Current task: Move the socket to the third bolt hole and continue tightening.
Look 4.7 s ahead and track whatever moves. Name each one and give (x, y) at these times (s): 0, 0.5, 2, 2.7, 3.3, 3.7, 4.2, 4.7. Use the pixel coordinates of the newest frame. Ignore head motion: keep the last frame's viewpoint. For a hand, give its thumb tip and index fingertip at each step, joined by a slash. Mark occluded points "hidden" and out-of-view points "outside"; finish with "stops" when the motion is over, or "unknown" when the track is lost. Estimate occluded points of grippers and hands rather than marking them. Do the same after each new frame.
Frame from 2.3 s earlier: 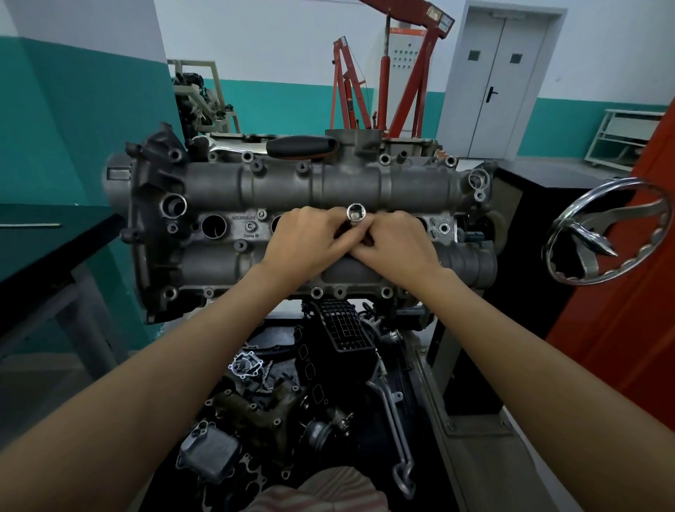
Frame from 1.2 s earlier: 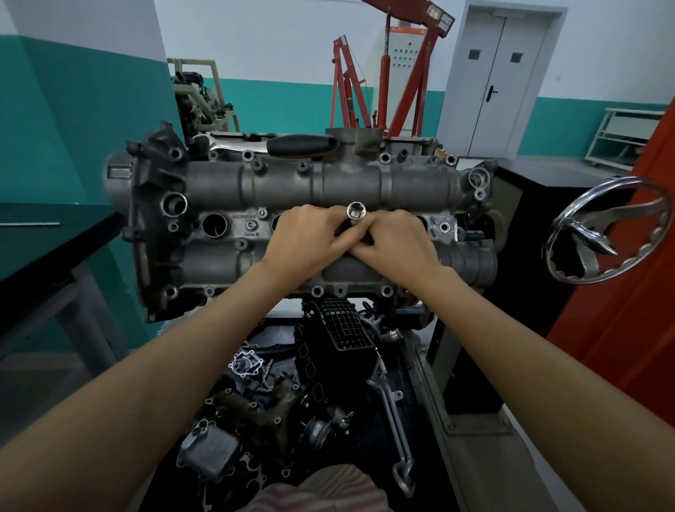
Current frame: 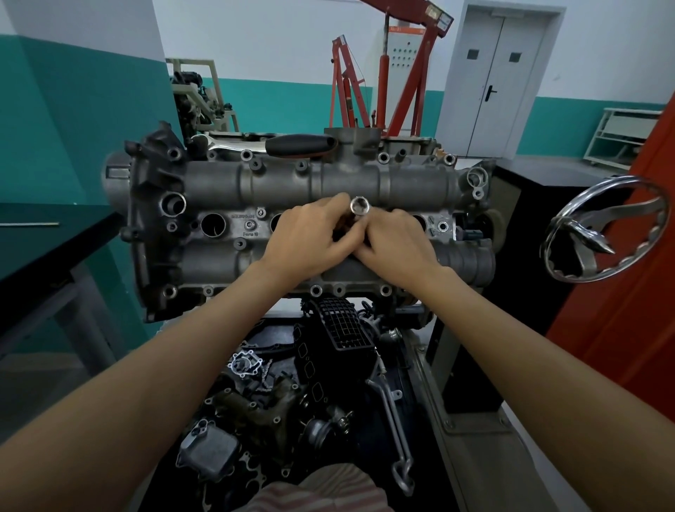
left hand: (365, 215)/(341, 225) (366, 215)/(344, 225) (363, 212)/(345, 218) (366, 216)/(338, 233) (373, 218)/(344, 227) (365, 217)/(339, 231) (363, 218)/(338, 228) (368, 217)/(335, 239)
right hand: (343, 224)/(354, 220) (345, 224)/(357, 222) (346, 225)/(358, 216) (342, 226)/(353, 223) (347, 227)/(358, 233) (343, 228)/(358, 232) (348, 227)/(358, 219) (353, 230)/(364, 236)

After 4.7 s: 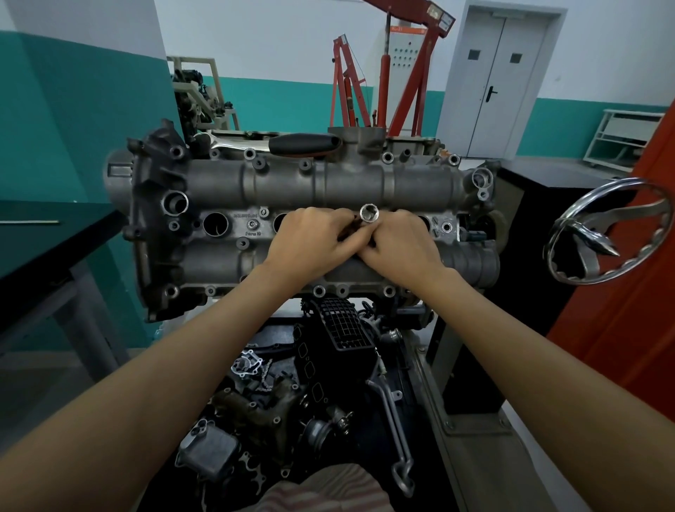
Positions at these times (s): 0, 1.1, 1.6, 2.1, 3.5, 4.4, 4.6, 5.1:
left hand: (372, 218)/(339, 240) (370, 217)/(338, 239) (373, 213)/(343, 232) (364, 216)/(345, 228) (370, 218)/(346, 219) (374, 216)/(337, 234) (367, 215)/(345, 223) (368, 215)/(350, 221)
right hand: (357, 231)/(367, 237) (358, 229)/(369, 238) (341, 227)/(358, 226) (345, 226)/(359, 214) (350, 225)/(360, 223) (349, 225)/(358, 229) (346, 226)/(365, 217) (347, 224)/(359, 214)

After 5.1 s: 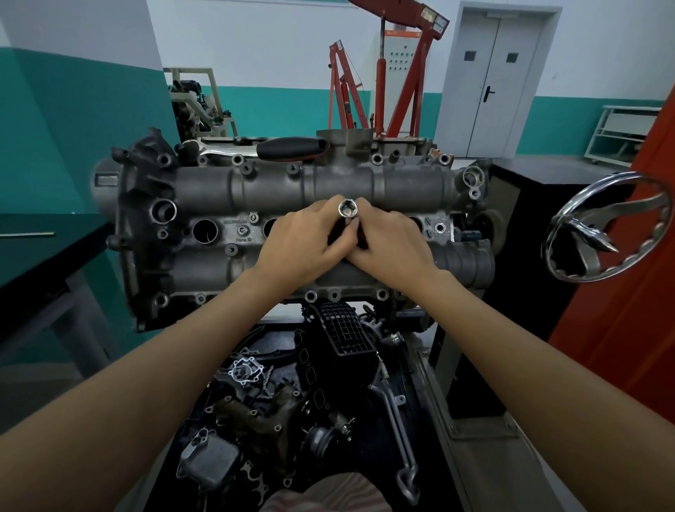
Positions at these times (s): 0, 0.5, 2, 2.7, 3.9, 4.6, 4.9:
left hand: (357, 217)/(340, 224) (356, 219)/(340, 227) (360, 220)/(339, 226) (358, 217)/(336, 225) (361, 218)/(333, 232) (363, 218)/(324, 242) (359, 215)/(336, 233)

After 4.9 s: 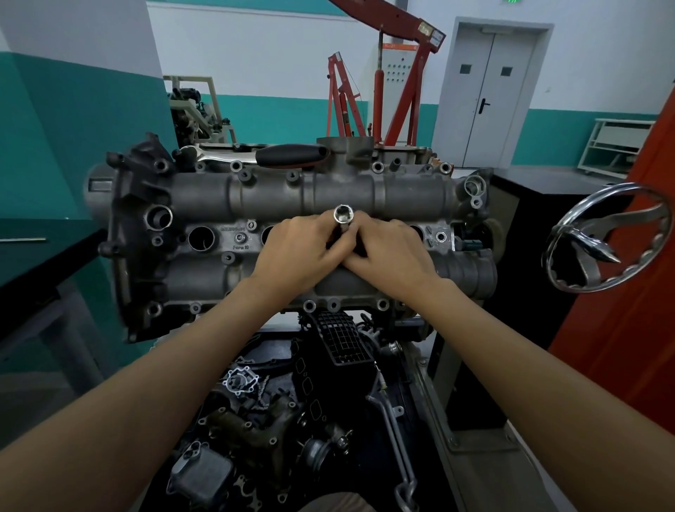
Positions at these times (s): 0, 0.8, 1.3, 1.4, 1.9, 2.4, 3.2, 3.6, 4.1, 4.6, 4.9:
chrome socket with extension bar: (344, 216) (356, 226) (358, 217) (352, 218) (357, 219) (359, 219) (348, 221) stops
right hand: (334, 236)/(347, 225) (342, 240)/(351, 243) (343, 236)/(351, 237) (340, 237)/(350, 232) (339, 238)/(350, 236) (344, 236)/(351, 237) (333, 240)/(345, 238) (333, 240)/(350, 234) (331, 238)/(348, 227) (333, 238)/(345, 238) (337, 238)/(352, 225)

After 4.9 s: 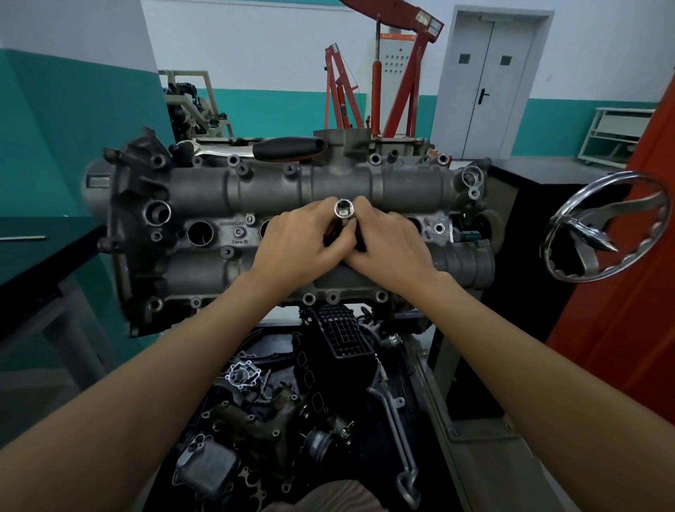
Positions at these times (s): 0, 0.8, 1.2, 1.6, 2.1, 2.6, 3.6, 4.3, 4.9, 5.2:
left hand: (354, 217)/(335, 228) (360, 220)/(331, 232) (363, 220)/(324, 240) (357, 217)/(328, 238) (360, 218)/(333, 236) (357, 217)/(335, 233) (354, 217)/(335, 221) (358, 214)/(329, 234) (356, 220)/(323, 245) (359, 221)/(332, 224)
right hand: (336, 231)/(351, 218) (338, 228)/(351, 228) (335, 232)/(346, 236) (329, 235)/(344, 231) (329, 232)/(343, 234) (331, 233)/(345, 234) (337, 227)/(349, 218) (332, 230)/(346, 227) stops

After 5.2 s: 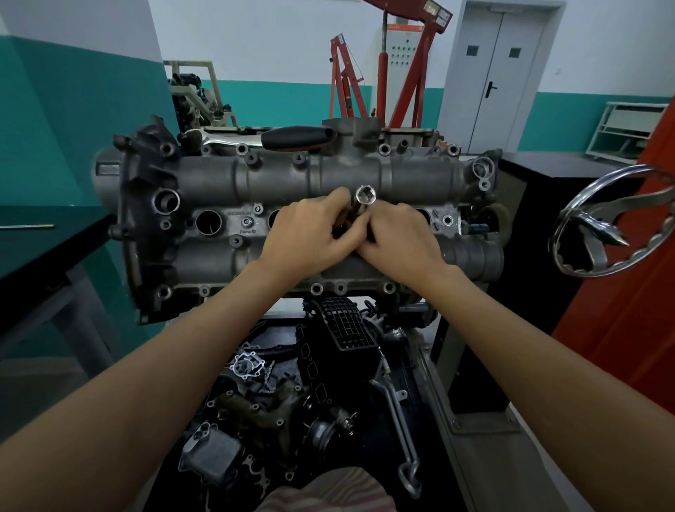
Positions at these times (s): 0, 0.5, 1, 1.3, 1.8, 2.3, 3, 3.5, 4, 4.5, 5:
left hand: (368, 211)/(341, 215) (368, 210)/(339, 219) (368, 210)/(343, 211) (366, 210)/(326, 240) (367, 208)/(334, 232) (368, 207)/(331, 231) (363, 207)/(341, 213) (366, 206)/(340, 219) (363, 206)/(338, 222) (365, 206)/(344, 214) (363, 205)/(346, 215)

